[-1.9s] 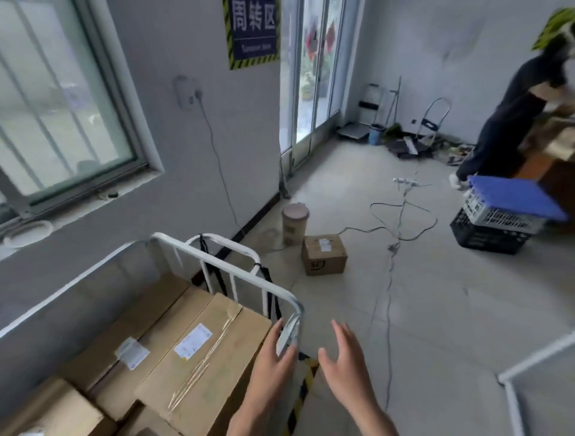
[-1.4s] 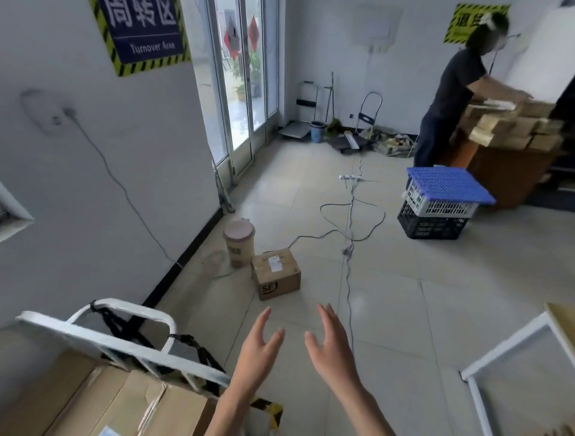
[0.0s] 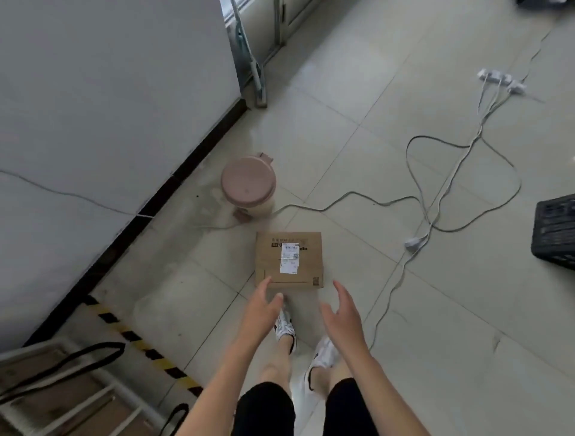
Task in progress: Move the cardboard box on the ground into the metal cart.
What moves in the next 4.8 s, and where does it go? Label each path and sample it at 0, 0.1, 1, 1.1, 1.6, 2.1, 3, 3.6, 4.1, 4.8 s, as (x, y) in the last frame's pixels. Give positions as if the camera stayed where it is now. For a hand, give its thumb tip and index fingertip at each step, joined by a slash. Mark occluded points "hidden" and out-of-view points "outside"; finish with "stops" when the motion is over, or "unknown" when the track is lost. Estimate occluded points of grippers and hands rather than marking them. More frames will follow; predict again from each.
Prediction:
small cardboard box with shipping label and black print: (289, 260) (289, 260) (288, 252) (285, 246) (230, 198) hidden hidden hidden hidden outside
left hand: (280, 294)/(270, 277) (279, 282)/(269, 268) (265, 255)/(252, 256) (260, 250)/(247, 251) (192, 230)/(153, 235) unknown
right hand: (323, 300)/(334, 278) (322, 284)/(333, 266) (308, 260)/(312, 257) (307, 255)/(310, 248) (283, 194)/(284, 164) unknown

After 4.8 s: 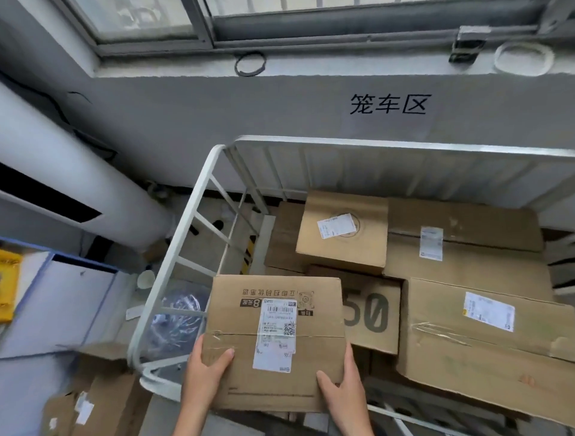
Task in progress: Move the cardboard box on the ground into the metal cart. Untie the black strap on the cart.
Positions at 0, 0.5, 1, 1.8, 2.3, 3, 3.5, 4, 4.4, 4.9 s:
small cardboard box with shipping label and black print: (274, 342) (237, 298) (263, 289) (281, 293) stops
left hand: (233, 352)/(216, 337) (209, 301)/(200, 291) (241, 294)/(232, 281) (315, 333)/(308, 293) outside outside outside outside outside outside
right hand: (318, 372)/(345, 337) (261, 317)/(288, 303) (286, 308)/(302, 295) (337, 350)/(370, 327) outside outside outside outside outside outside

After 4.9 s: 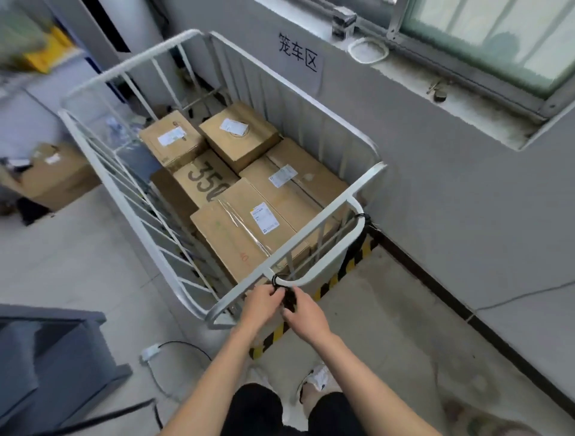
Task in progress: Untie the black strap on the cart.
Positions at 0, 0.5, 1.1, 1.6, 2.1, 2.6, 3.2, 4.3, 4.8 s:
black elastic strap with metal hooks: (287, 298) (204, 263) (81, 106) (157, 137) (213, 217) (229, 216) (243, 211) (230, 213) (180, 207)
left hand: (280, 291)/(275, 307) (121, 224)/(138, 225) outside (118, 100)/(115, 90) (176, 180)/(178, 173) (184, 184)/(185, 176) (202, 184)/(204, 178) (172, 175)/(173, 167) (82, 150)/(83, 143)
right hand: (283, 308)/(287, 289) (135, 234)/(122, 214) outside (121, 104)/(114, 91) (217, 207)/(206, 197) (255, 255)/(252, 258) (280, 223)/(280, 228) (259, 243)/(242, 253) (200, 223)/(195, 201)

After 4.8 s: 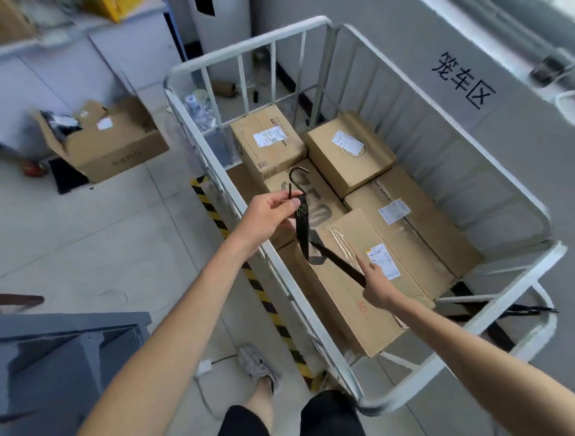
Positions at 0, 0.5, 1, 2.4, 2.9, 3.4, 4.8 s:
black elastic strap with metal hooks: (316, 247) (246, 185) (185, 77) (223, 37) (214, 51) (227, 78) (239, 77)
left hand: (296, 201)/(303, 193) (224, 135)/(231, 123) (175, 47)/(179, 36) outside (198, 21)/(210, 23) (210, 54)/(217, 54) (219, 39)/(226, 41)
right hand: (372, 290)/(356, 255) (288, 228)/(284, 207) (192, 94)/(181, 84) (188, 12)/(192, 6) (186, 29)/(197, 28) (201, 42)/(213, 46) (221, 49)/(232, 56)

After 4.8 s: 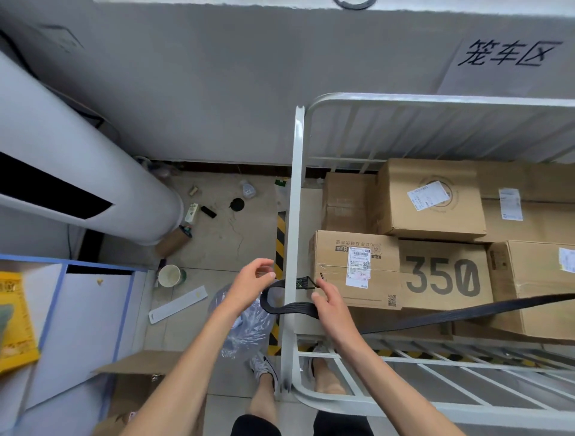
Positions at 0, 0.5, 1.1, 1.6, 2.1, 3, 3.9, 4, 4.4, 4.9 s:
black elastic strap with metal hooks: (427, 319) (479, 321) (538, 341) (545, 377) (564, 377) (511, 337) outside outside outside outside
left hand: (273, 275)/(275, 264) (333, 291)/(334, 278) (355, 294)/(357, 294) (362, 316)/(363, 314) (360, 294)/(358, 292) (427, 313)/(425, 311) outside outside (558, 399)/(560, 392) (532, 390)/(498, 370)
right hand: (315, 292)/(315, 276) (346, 294)/(340, 277) (364, 325)/(352, 293) (355, 348)/(345, 329) (342, 395)/(307, 382) (313, 328)/(306, 313) unknown

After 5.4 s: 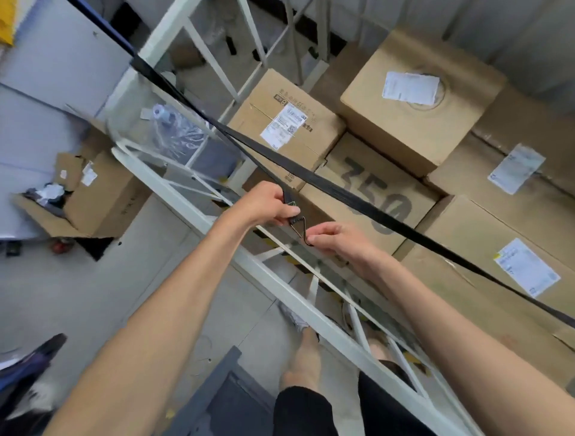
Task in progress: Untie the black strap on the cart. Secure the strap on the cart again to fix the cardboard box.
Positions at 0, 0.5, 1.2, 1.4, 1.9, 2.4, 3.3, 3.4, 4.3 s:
black elastic strap with metal hooks: (341, 195) (308, 178) (311, 184) (317, 183) (308, 183) (308, 181) (324, 268) stops
left hand: (299, 212)/(288, 214) (269, 222)/(258, 212) (270, 237)/(262, 235) (258, 213)/(256, 216) (249, 234)/(246, 237) (260, 231)/(257, 234) (371, 339)/(392, 284) (422, 399)/(453, 339) unknown
right hand: (308, 239)/(303, 235) (271, 222)/(272, 222) (272, 236)/(273, 234) (257, 227)/(263, 218) (247, 238)/(261, 238) (263, 236)/(266, 238) (405, 378)/(440, 333) outside/(512, 417) unknown

